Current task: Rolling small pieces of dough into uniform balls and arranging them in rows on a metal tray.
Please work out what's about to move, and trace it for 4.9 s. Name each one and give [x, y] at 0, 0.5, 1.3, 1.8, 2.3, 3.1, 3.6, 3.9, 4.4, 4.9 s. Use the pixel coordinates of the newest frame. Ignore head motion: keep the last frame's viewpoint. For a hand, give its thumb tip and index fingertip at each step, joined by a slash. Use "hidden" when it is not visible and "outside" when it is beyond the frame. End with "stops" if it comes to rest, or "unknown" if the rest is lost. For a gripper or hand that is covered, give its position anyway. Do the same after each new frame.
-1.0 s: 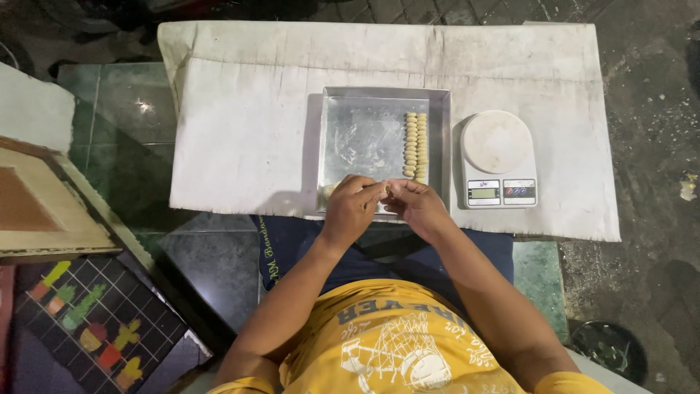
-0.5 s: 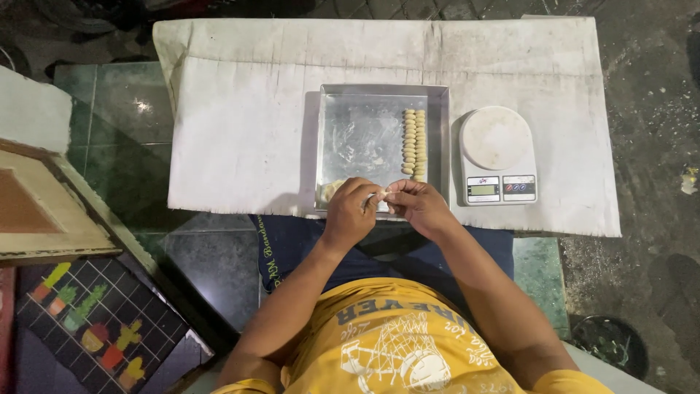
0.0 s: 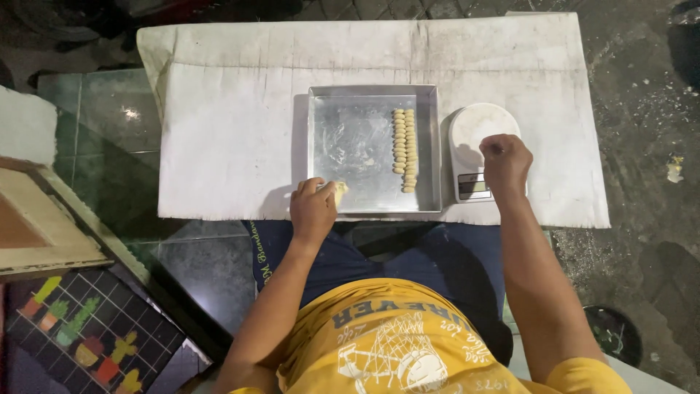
small dough piece: [492, 149] [480, 160] [480, 160] [484, 160] [404, 198] [380, 214] [380, 217] [378, 215] [392, 210] [388, 217]
left hand: [330, 191]/[334, 187] [335, 191]/[335, 187] [340, 191]/[339, 190] [336, 190]/[336, 188] [333, 189]/[333, 188] [376, 214]/[374, 212] [380, 218]/[376, 215] [377, 216]/[375, 216] [330, 190]/[329, 189] [330, 191]/[330, 188]
right hand: [483, 151]/[483, 146] [509, 173]/[511, 166] [478, 175]/[486, 161] [485, 162]/[487, 159] [403, 190]/[403, 191] [380, 216]/[376, 211] [381, 217]/[377, 214] [380, 216]/[377, 215] [392, 208]/[389, 211] [393, 215]/[386, 216]

